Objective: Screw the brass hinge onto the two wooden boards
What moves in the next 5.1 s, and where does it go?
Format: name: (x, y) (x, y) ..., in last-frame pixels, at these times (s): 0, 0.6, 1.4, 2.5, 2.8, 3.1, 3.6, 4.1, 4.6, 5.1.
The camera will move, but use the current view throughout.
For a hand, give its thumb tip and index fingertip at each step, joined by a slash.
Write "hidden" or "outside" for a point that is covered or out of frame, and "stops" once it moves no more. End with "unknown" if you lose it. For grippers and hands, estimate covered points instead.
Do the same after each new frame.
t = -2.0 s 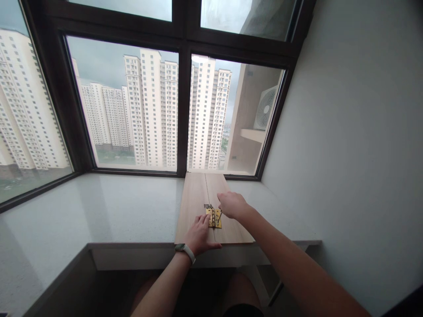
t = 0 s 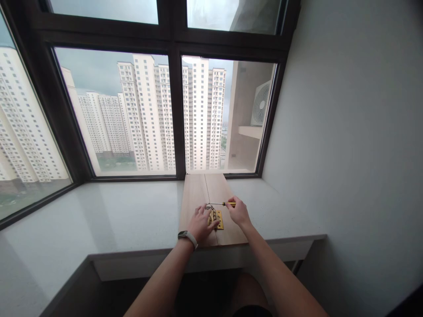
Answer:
yellow and black screwdriver: (224, 203) (238, 209) (237, 223) (237, 211) (238, 212) (237, 216) (228, 220) (144, 228) stops
light wooden board: (194, 206) (194, 206) (194, 206) (195, 208) (195, 210) (195, 214) (193, 215) (191, 214) (191, 214) (186, 217)
light wooden board: (223, 206) (223, 206) (223, 206) (223, 207) (223, 208) (223, 212) (221, 213) (221, 213) (221, 212) (215, 213)
brass hinge: (216, 219) (216, 219) (216, 219) (215, 219) (214, 221) (213, 226) (213, 225) (212, 226) (212, 226) (204, 226)
bunch of small dark screws: (210, 207) (210, 207) (210, 207) (209, 207) (209, 208) (207, 213) (207, 213) (206, 213) (206, 212) (200, 213)
left hand: (219, 223)/(213, 211) (219, 213)/(216, 205) (189, 239)/(187, 227) (192, 218)/(187, 211) (192, 222)/(186, 212) (189, 226)/(185, 215) (194, 229)/(189, 218) (206, 249)/(202, 232) (209, 255)/(205, 235) (199, 259)/(197, 238)
right hand: (228, 203)/(229, 203) (240, 208)/(243, 213) (238, 228)/(237, 226) (237, 213)/(237, 214) (237, 213)/(237, 216) (237, 218)/(237, 220) (227, 221)/(229, 224) (238, 227)/(239, 228) (242, 231)/(240, 226) (235, 234)/(233, 227)

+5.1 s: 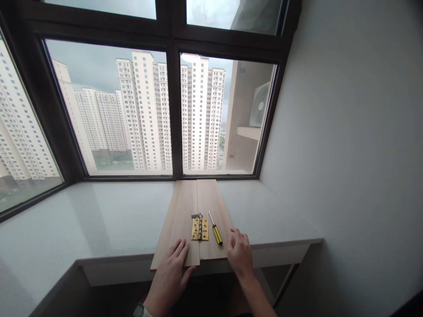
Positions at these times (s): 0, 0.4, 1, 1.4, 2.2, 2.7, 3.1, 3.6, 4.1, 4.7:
light wooden board: (182, 219) (155, 223) (125, 222) (112, 222) (109, 219) (109, 218) (112, 219) (112, 218) (109, 218) (109, 218)
light wooden board: (211, 216) (192, 217) (166, 218) (154, 218) stops
brass hinge: (200, 229) (177, 231) (142, 232) (127, 233) stops
bunch of small dark screws: (196, 216) (173, 218) (142, 219) (128, 219) (126, 216) stops
left hand: (193, 265)/(192, 242) (164, 271)/(165, 247) (117, 273)/(123, 247) (96, 274)/(105, 248) (96, 267)/(103, 242) (99, 244)/(103, 239) (97, 231)/(90, 229) (97, 232)/(94, 227) (104, 240)/(96, 233) (119, 251)/(113, 235)
right hand: (232, 238)/(230, 230) (208, 239)/(206, 231) (171, 244)/(170, 233) (154, 244)/(155, 236) (148, 249)/(148, 242) (151, 245)/(149, 242) (148, 243)/(151, 236) (150, 241)/(150, 234) (181, 227)/(182, 223) (206, 224)/(208, 224)

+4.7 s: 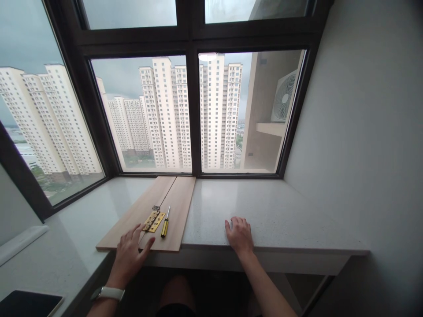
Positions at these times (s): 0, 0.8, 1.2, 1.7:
left hand: (151, 238)/(146, 224) (166, 197)/(164, 198) stops

